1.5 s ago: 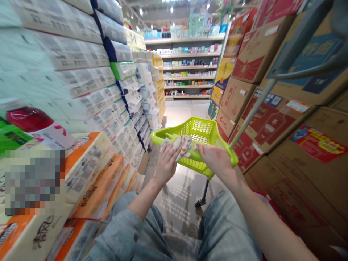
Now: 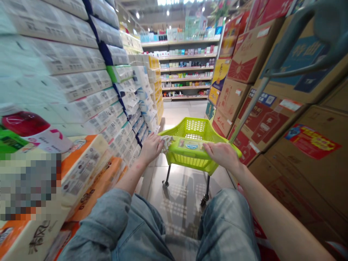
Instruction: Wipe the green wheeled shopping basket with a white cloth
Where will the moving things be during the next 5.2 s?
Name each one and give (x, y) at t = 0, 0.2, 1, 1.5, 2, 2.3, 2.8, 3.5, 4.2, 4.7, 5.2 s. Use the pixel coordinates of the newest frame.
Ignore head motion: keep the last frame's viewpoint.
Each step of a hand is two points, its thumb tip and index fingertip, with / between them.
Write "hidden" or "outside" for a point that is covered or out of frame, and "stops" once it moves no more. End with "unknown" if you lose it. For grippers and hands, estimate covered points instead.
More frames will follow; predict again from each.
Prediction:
green wheeled shopping basket: (192, 146) (192, 145) (194, 145) (194, 146) (194, 146) (194, 150) (191, 151) (190, 153) (190, 158) stops
white patterned cloth: (166, 143) (170, 143) (186, 151) (182, 160) (180, 157) (184, 161) (178, 157) (193, 155) (207, 148) (211, 141) (206, 145)
left hand: (164, 142)/(165, 141) (168, 139)/(166, 144) (182, 147)/(177, 154) (179, 160)/(182, 158) (180, 149)/(174, 157) (183, 155)/(179, 163) (176, 150)/(177, 156) (196, 157)/(196, 162) (204, 157)/(211, 144) (209, 152)/(217, 141) (198, 159)/(211, 145)
right hand: (204, 145)/(209, 149) (207, 144)/(211, 149) (200, 138)/(208, 145) (206, 139)/(212, 147) (208, 140)/(212, 146) (214, 141)/(217, 148) (212, 142)/(215, 147) (214, 138)/(216, 145) (219, 136)/(223, 147) (217, 139)/(217, 141) (218, 150)/(224, 153)

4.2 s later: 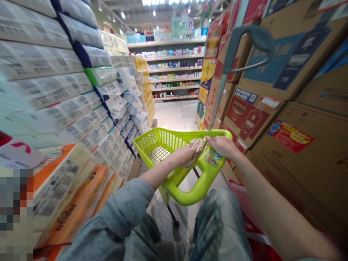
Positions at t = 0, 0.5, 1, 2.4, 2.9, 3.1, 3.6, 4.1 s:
green wheeled shopping basket: (178, 161) (178, 159) (174, 161) (158, 160) (163, 160) (163, 160) (163, 161) (166, 157)
white patterned cloth: (196, 149) (200, 142) (194, 147) (177, 146) (180, 145) (178, 149) (170, 157) (166, 160)
left hand: (193, 159)/(199, 145) (198, 153)/(206, 142) (187, 162)/(200, 147) (175, 159)/(186, 148) (175, 160)/(188, 149) (173, 164)/(184, 148) (171, 164)/(171, 156) (169, 158)/(168, 159)
right hand: (206, 137)/(211, 148) (204, 140)/(205, 142) (204, 152)/(209, 155) (178, 148)/(174, 142) (182, 146)/(179, 143) (182, 144)/(180, 143) (182, 144)/(183, 146) (185, 139)/(185, 143)

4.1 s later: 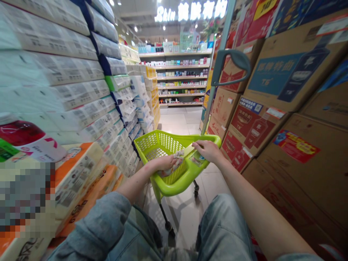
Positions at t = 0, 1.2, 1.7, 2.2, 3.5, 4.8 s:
green wheeled shopping basket: (175, 159) (174, 157) (176, 156) (182, 153) (187, 148) (186, 148)
white patterned cloth: (174, 162) (169, 168) (172, 163) (177, 160) (188, 151) (183, 154)
left hand: (177, 161)/(176, 161) (170, 169)/(165, 171) (174, 161)/(169, 164) (180, 158)/(178, 160) (191, 158)/(187, 155) (187, 153)/(177, 161)
right hand: (193, 143)/(193, 147) (195, 142)/(194, 147) (197, 143)/(197, 148) (200, 142)/(199, 148) (201, 136)/(203, 144) (202, 136)/(205, 143)

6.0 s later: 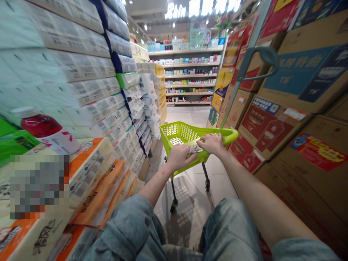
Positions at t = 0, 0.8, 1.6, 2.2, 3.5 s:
white patterned cloth: (194, 147) (196, 155) (197, 158) (186, 152) (185, 158)
left hand: (197, 156)/(190, 155) (193, 156)/(190, 158) (194, 154)/(193, 159) (179, 156)/(185, 150) (185, 150)/(189, 156)
right hand: (197, 141)/(200, 143) (200, 141)/(202, 142) (203, 141)/(204, 143) (203, 141)/(204, 143) (208, 145)/(208, 146)

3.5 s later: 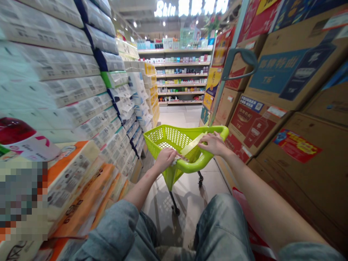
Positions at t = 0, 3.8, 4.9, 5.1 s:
white patterned cloth: (176, 159) hidden hidden (168, 174)

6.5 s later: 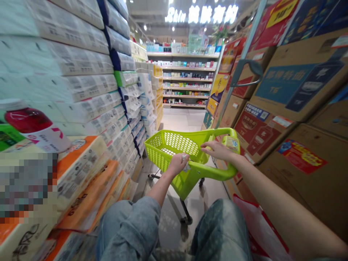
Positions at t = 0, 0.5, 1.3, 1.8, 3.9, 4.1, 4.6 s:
white patterned cloth: (185, 162) (177, 158) (173, 161) (186, 168) (179, 171) (175, 170) (181, 158)
left hand: (188, 155)/(187, 162) (180, 152)/(180, 157) (177, 162)/(171, 154) (187, 174)/(184, 162) (179, 166)/(180, 166) (175, 165)/(177, 165) (177, 161)/(180, 154)
right hand: (201, 150)/(200, 150) (190, 157)/(197, 163) (190, 157)/(196, 161) (191, 157)/(195, 161) (188, 159)/(193, 163) stops

